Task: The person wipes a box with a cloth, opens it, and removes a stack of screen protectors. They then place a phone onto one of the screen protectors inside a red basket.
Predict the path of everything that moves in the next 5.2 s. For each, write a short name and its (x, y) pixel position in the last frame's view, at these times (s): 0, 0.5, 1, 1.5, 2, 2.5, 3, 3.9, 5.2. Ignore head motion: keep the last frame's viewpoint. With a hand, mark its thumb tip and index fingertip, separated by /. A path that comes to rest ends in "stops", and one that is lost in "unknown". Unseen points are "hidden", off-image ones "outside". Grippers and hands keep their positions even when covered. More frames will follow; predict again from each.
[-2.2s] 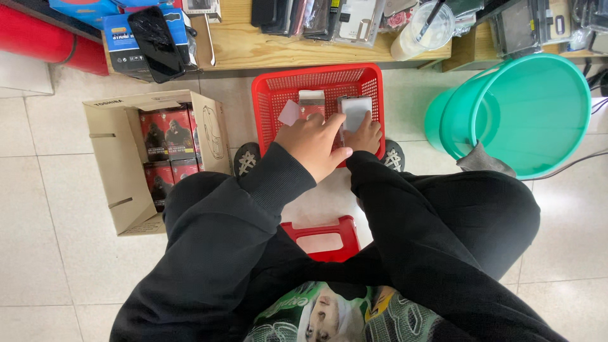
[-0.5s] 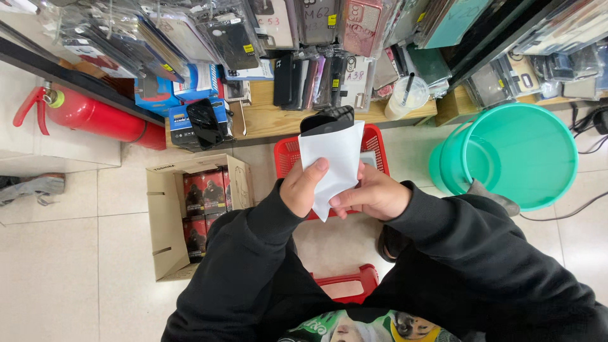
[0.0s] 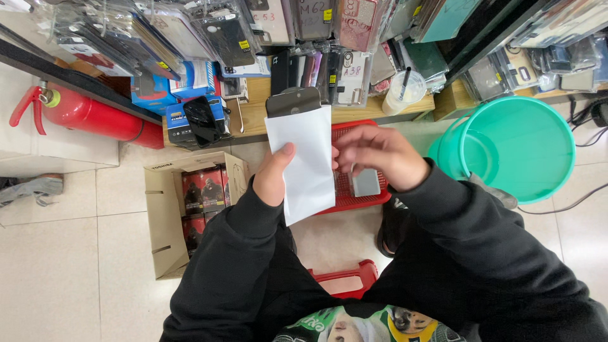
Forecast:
white paper sleeve: (303, 164) (356, 226) (348, 212) (357, 217) (367, 235) (353, 243) (337, 249) (276, 155) (299, 166)
black glass screen protector: (294, 103) (372, 168) (362, 158) (378, 149) (409, 131) (363, 179) (343, 196) (309, 192) (327, 207)
left hand: (299, 147)/(322, 136) (348, 205)/(388, 205) (341, 189)/(382, 200) (357, 195)/(386, 199) (370, 222)/(407, 210) (337, 163)/(397, 189) (315, 155)/(367, 165) (273, 160)/(316, 149) (300, 170)/(352, 183)
right hand: (345, 155)/(337, 145) (392, 162)/(340, 129) (382, 144)/(351, 147) (393, 116)/(395, 124) (462, 65)/(414, 71) (386, 113)/(345, 122) (372, 134)/(334, 143) (328, 236)/(297, 188) (350, 194)/(322, 146)

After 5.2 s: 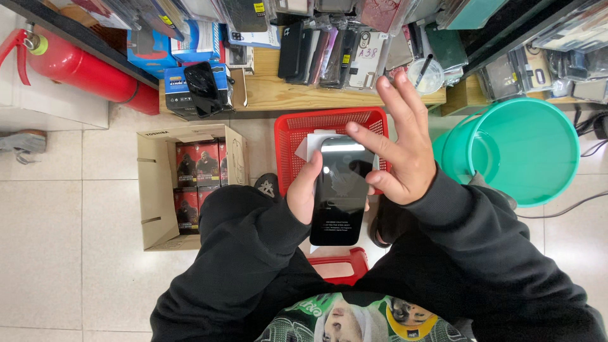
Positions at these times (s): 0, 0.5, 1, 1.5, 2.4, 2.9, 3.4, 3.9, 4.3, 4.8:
white paper sleeve: (314, 146) (270, 119) (309, 142) (328, 146) (299, 125) (272, 114) (293, 190) (286, 194) (294, 195) (281, 161)
black glass screen protector: (340, 192) (308, 159) (335, 185) (342, 193) (326, 178) (301, 162) (275, 141) (288, 147) (277, 146) (299, 149)
left hand: (315, 151)/(368, 169) (268, 126)/(335, 136) (309, 142)/(347, 137) (327, 148)/(363, 137) (297, 132)/(351, 141) (268, 119)/(325, 118) (231, 116)/(272, 97) (241, 116)/(266, 92) (228, 116)/(261, 92) (264, 118)/(273, 91)
right hand: (376, 181)/(348, 126) (325, 262)/(290, 222) (343, 224)/(310, 181) (364, 195)/(351, 131) (370, 180)/(355, 112) (354, 221)/(328, 154) (347, 245)/(313, 191) (344, 239)/(312, 194) (349, 231)/(322, 179) (346, 256)/(308, 206)

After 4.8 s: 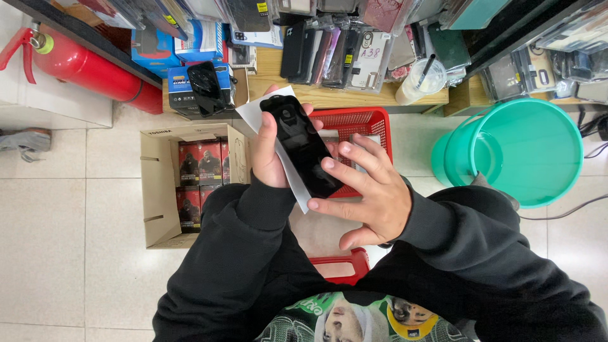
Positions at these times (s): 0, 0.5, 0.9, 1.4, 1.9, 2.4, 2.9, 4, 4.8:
white paper sleeve: (283, 160) (315, 157) (332, 157) (292, 128) (301, 130) (330, 155) (336, 148) (322, 146) (322, 141)
black glass screen protector: (301, 147) (340, 171) (354, 176) (321, 157) (331, 170) (349, 191) (347, 164) (397, 139) (395, 135)
left hand: (266, 117)/(276, 90) (327, 157)/(322, 99) (356, 201)/(340, 105) (305, 133)/(323, 93) (303, 131)/(346, 118) (336, 156)/(372, 159) (332, 151)/(342, 114) (321, 126)/(315, 143) (317, 119)/(313, 134)
right hand: (348, 254)/(310, 204) (367, 218)/(329, 176) (387, 205)/(347, 165) (350, 230)/(321, 180) (338, 223)/(306, 179) (376, 185)/(359, 125) (360, 159)/(371, 100) (445, 108)/(380, 86) (444, 99)/(372, 99)

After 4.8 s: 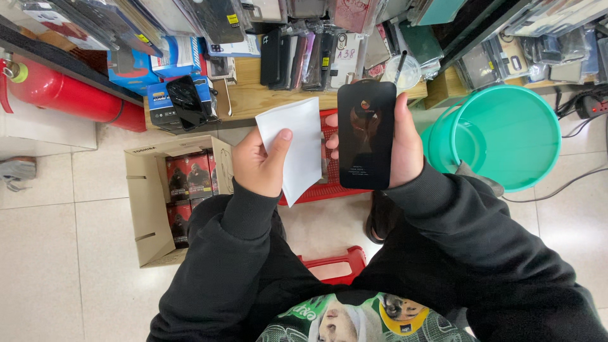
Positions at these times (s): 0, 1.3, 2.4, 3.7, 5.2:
white paper sleeve: (295, 147) (306, 134) (325, 169) (294, 161) (291, 137)
black glass screen protector: (366, 135) (375, 127) (331, 124) hidden hidden
left hand: (288, 126)/(286, 141) (300, 139)/(295, 140) (323, 148)/(320, 149) (242, 118)/(265, 110) (249, 116)/(271, 118)
right hand: (407, 97)/(340, 102) (414, 108)/(400, 52) (337, 143)/(340, 100) (298, 205)/(305, 217) (309, 165)/(307, 171)

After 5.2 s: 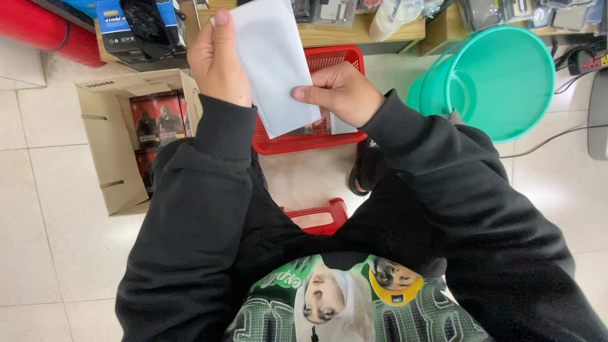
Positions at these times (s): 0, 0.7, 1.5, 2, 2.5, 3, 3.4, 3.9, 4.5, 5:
white paper sleeve: (273, 65) (288, 56) (299, 98) (306, 91) (300, 96) (294, 103) stops
white paper sleeve: (342, 123) (342, 123) (342, 123) (342, 123) (342, 123) (336, 112) (320, 116) outside (288, 66) (287, 67)
left hand: (219, 16)/(248, 29) (273, 86)/(282, 63) (308, 113)/(297, 104) (322, 109)/(304, 93) (321, 113)/(297, 96) (339, 108)/(332, 115) (322, 116)/(318, 121) outside outside/(338, 23) (259, 6)/(330, 26)
right hand: (294, 94)/(291, 103) (427, 75)/(407, 93) (472, 65)/(449, 82) (463, 80)/(444, 95) (462, 74)/(443, 92) (469, 77)/(452, 93) (457, 76)/(441, 83) outside (293, 91)/(292, 102) (335, 51)/(326, 68)

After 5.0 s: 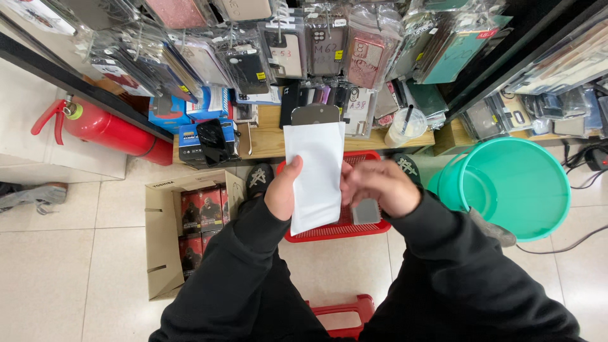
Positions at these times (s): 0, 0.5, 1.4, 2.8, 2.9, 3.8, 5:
white paper sleeve: (315, 177) (364, 228) (356, 254) (284, 158) (281, 157) (320, 186) (328, 188)
black glass screen protector: (315, 115) (381, 166) (365, 199) (316, 187) (314, 191) (346, 223) (347, 229)
left hand: (297, 154)/(347, 162) (361, 193)/(406, 218) (341, 170)/(389, 180) (286, 163)/(340, 167) (283, 163)/(338, 166) (324, 191)/(365, 198) (329, 196)/(348, 180)
right hand: (352, 175)/(345, 186) (415, 165)/(359, 139) (394, 139)/(358, 150) (340, 288)/(302, 240) (338, 299)/(299, 254) (381, 210)/(352, 157) (360, 237)/(334, 184)

